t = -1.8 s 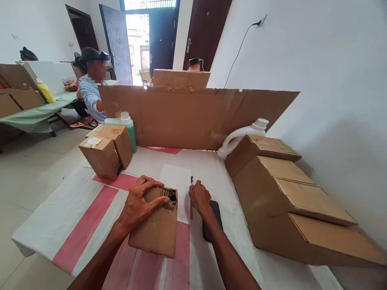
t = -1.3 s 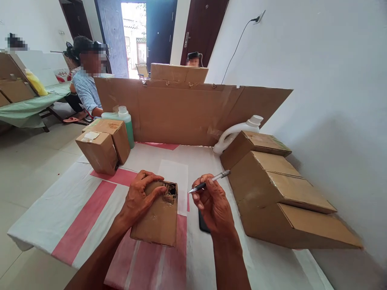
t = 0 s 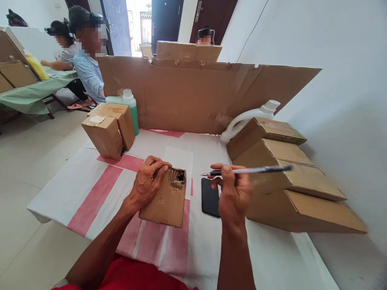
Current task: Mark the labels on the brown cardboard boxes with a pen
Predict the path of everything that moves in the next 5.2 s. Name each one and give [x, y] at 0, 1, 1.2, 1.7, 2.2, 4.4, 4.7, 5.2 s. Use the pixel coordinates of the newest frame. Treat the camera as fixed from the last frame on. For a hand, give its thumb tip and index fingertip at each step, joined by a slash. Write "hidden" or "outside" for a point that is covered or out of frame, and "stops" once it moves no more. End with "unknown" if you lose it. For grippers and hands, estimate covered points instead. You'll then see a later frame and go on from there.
brown cardboard box with a torn corner hole: [164, 198] [164, 204] [163, 207] [159, 211] [156, 208] [168, 188] [155, 221] [157, 203]
black and clear pen: [248, 171] [190, 177] stops
black smartphone: [210, 197] [208, 193] [211, 201] [200, 212] [188, 209] [210, 201] stops
left hand: [166, 166]/[172, 167] [165, 170]/[172, 170] [165, 170]/[172, 170] [167, 173]/[175, 174] [166, 174]/[175, 173] unknown
right hand: [216, 165]/[212, 170] [203, 196]/[210, 195] [207, 198]/[205, 197] [226, 200]/[185, 200] [208, 196]/[176, 196] [173, 212]/[173, 202] [183, 217]/[177, 207] [176, 240]/[177, 219]

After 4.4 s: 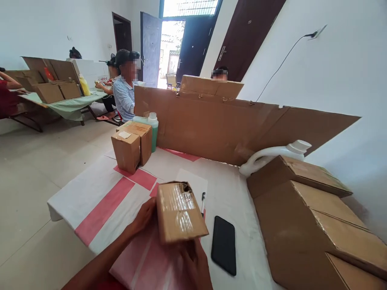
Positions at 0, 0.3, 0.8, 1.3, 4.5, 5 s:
brown cardboard box with a torn corner hole: [179, 213] [163, 247] [168, 227] [150, 201] [113, 164] [113, 164]
flat brown cardboard box with a dark ring mark: [345, 275] [345, 275] [345, 275] [345, 275] outside [193, 228]
right hand: [181, 243]/[181, 231] [193, 252]/[185, 238] [181, 279]/[185, 252] [156, 227]/[168, 204] outside [199, 253]/[211, 227]

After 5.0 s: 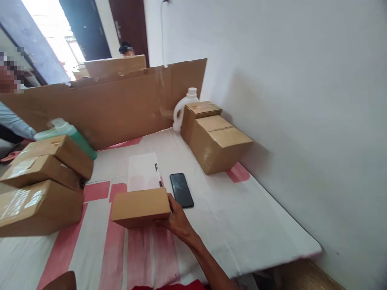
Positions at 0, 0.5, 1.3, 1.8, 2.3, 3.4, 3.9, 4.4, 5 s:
black and clear pen: [158, 175] [158, 175] [158, 175] [158, 175] [158, 175] [148, 183] [157, 178] [160, 168] [161, 170]
flat brown cardboard box with a dark ring mark: [141, 208] [147, 205] [133, 202] [135, 194] [133, 206] [143, 218] [142, 214] [145, 213] [150, 214]
right hand: [154, 222]/[159, 193] [156, 225]/[157, 210] [156, 218]/[157, 200] [157, 183]/[153, 191] [146, 194]/[148, 186] [131, 192]/[134, 192] [144, 187]/[147, 188] [157, 170]/[161, 170] [175, 194]/[187, 189]

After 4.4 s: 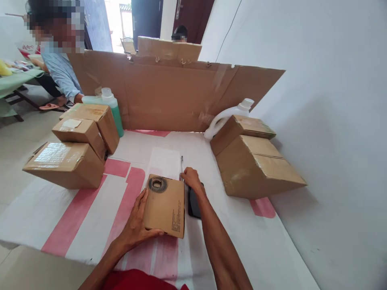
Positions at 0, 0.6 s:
left hand: [162, 231]/[147, 190] [160, 205]/[156, 190]
right hand: [180, 168]/[182, 169] [192, 198]/[204, 198]

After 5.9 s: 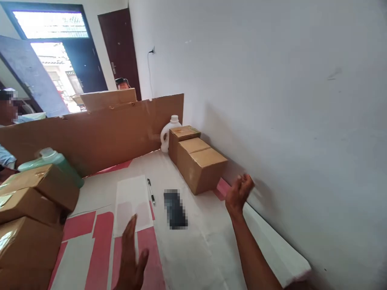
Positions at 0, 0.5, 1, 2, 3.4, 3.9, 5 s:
taped brown cardboard box with a crushed corner: [201, 165] [209, 177] [132, 214] [113, 217] [102, 229] [108, 243] outside
left hand: [145, 241]/[135, 217] [197, 187]/[190, 176] [101, 261]/[105, 236] [94, 261]/[99, 232] [47, 246]/[65, 230] [73, 219]/[84, 216] [126, 232]/[128, 231]
right hand: [234, 176]/[238, 171] [224, 194]/[223, 185] [149, 235]/[154, 217] [145, 223]/[142, 220] [130, 199]/[128, 198] [136, 222]/[133, 233] [148, 201]/[151, 200]

